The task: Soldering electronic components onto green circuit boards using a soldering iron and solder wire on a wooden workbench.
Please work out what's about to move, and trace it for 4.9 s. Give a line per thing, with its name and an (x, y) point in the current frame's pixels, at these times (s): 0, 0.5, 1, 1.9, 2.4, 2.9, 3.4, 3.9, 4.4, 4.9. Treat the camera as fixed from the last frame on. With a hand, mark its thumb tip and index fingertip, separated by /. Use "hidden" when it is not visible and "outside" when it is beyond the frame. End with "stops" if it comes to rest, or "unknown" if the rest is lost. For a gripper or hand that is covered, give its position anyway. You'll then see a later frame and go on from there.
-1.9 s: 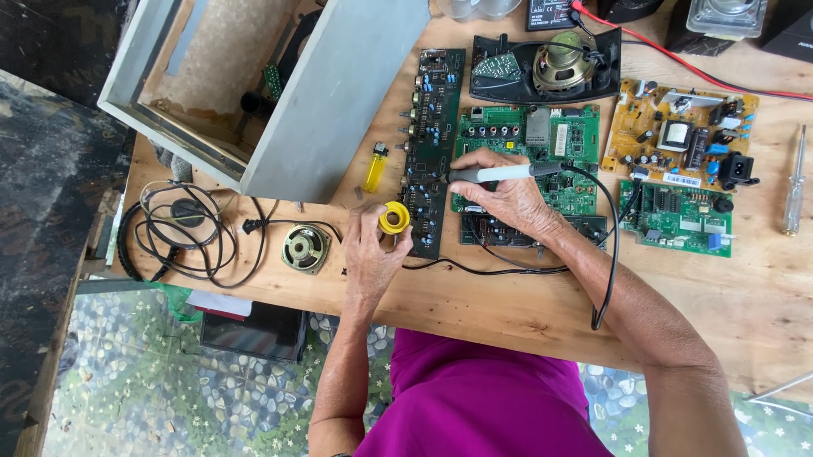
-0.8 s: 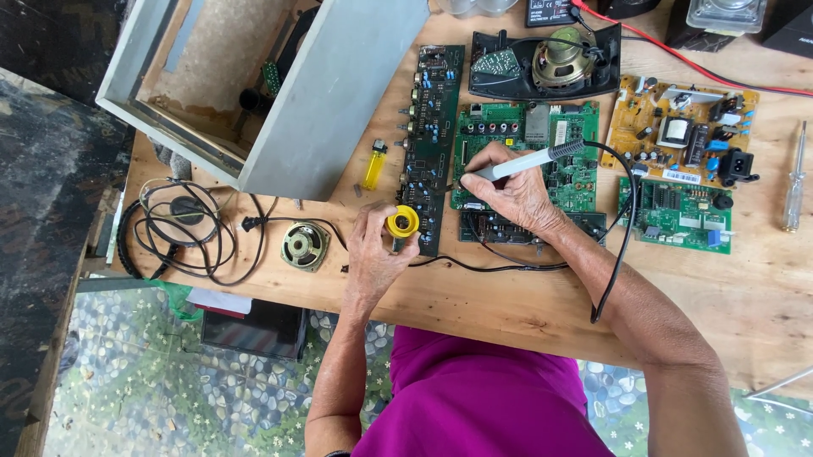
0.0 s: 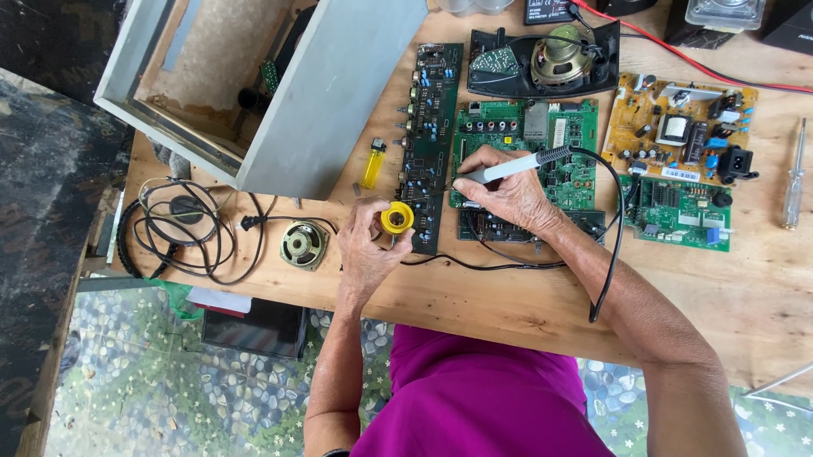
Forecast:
white and grey soldering iron: (506, 169) (511, 164) (504, 169) (501, 176) (525, 151) (606, 122) (713, 143) (716, 145) (702, 145) (705, 144)
yellow solder wire spool: (396, 217) (395, 216) (395, 238) (392, 240) (401, 198) (459, 137) (509, 146) (557, 144) (555, 145) (547, 147)
left hand: (407, 228)/(387, 208) (406, 227)/(386, 205) (404, 252)/(387, 225) (403, 255)/(388, 227) (413, 211)/(397, 183) (468, 153)/(455, 127) (520, 164)/(510, 145) (561, 166)/(554, 144) (558, 166)/(553, 145) (550, 168)/(543, 148)
right hand: (453, 180)/(460, 173) (454, 178)/(460, 173) (452, 191)/(458, 187) (449, 203)/(452, 200) (461, 168)/(466, 162) (543, 120)/(550, 89) (650, 125)/(651, 118) (659, 128)/(657, 129) (649, 131)/(649, 131) (650, 129)/(651, 132)

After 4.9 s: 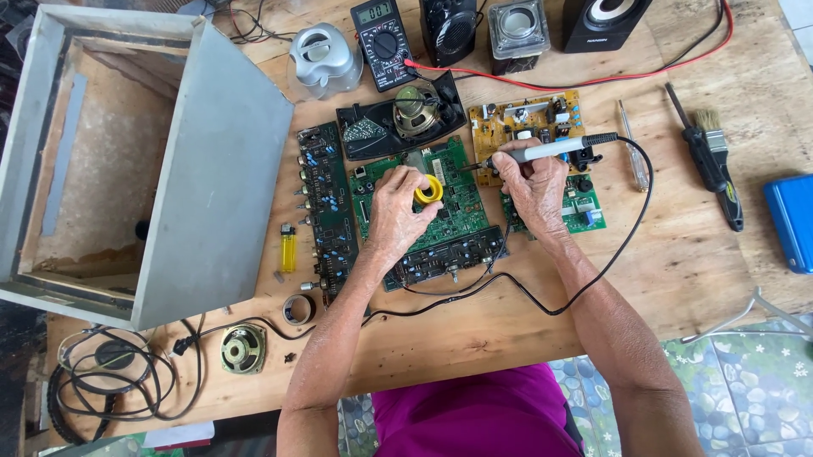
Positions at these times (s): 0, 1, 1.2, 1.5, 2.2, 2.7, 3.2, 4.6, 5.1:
yellow solder wire spool: (428, 189) (428, 188) (427, 188) (428, 188) (425, 189) (423, 189) (424, 189) (422, 191) (344, 188)
left hand: (440, 205)/(423, 192) (439, 204)/(423, 190) (438, 204)/(422, 190) (439, 204)/(423, 190) (437, 205)/(421, 191) (436, 203)/(419, 191) (436, 204)/(418, 191) (434, 205)/(416, 193) (364, 192)/(345, 190)
right hand: (498, 152)/(502, 153) (495, 155)/(499, 153) (495, 155)/(498, 153) (494, 156)/(497, 152) (492, 157)/(496, 154) (489, 157)/(493, 154) stops

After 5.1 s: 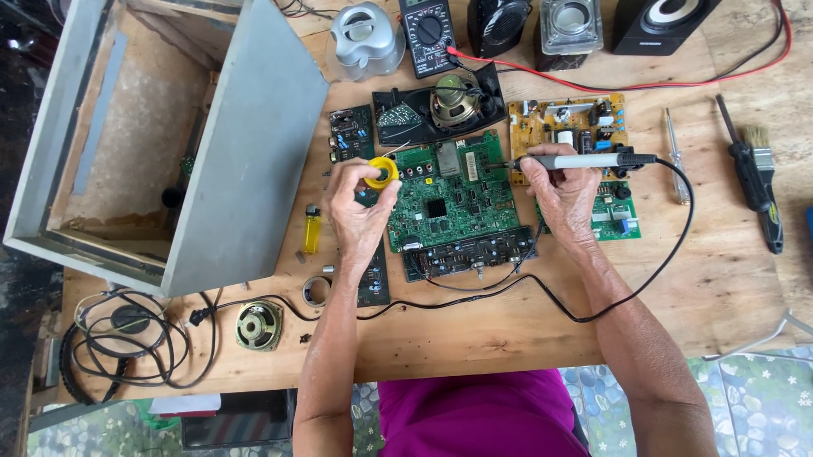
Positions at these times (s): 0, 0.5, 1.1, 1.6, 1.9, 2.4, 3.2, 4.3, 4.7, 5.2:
white and grey soldering iron: (577, 161) (579, 160) (587, 159) (513, 113) (500, 119) (496, 123) (492, 127) stops
yellow solder wire spool: (380, 173) (369, 176) (373, 183) (378, 177) (385, 160) stops
left hand: (399, 179)/(381, 175) (386, 178)/(370, 179) (390, 185)/(374, 189) (394, 179)/(379, 183) (402, 162)/(383, 168) stops
right hand: (525, 157)/(529, 153) (527, 157)/(529, 153) (533, 153)/(534, 149) (464, 112)/(464, 102) (451, 119)/(456, 107) (447, 124)/(452, 112) (445, 128)/(449, 115) stops

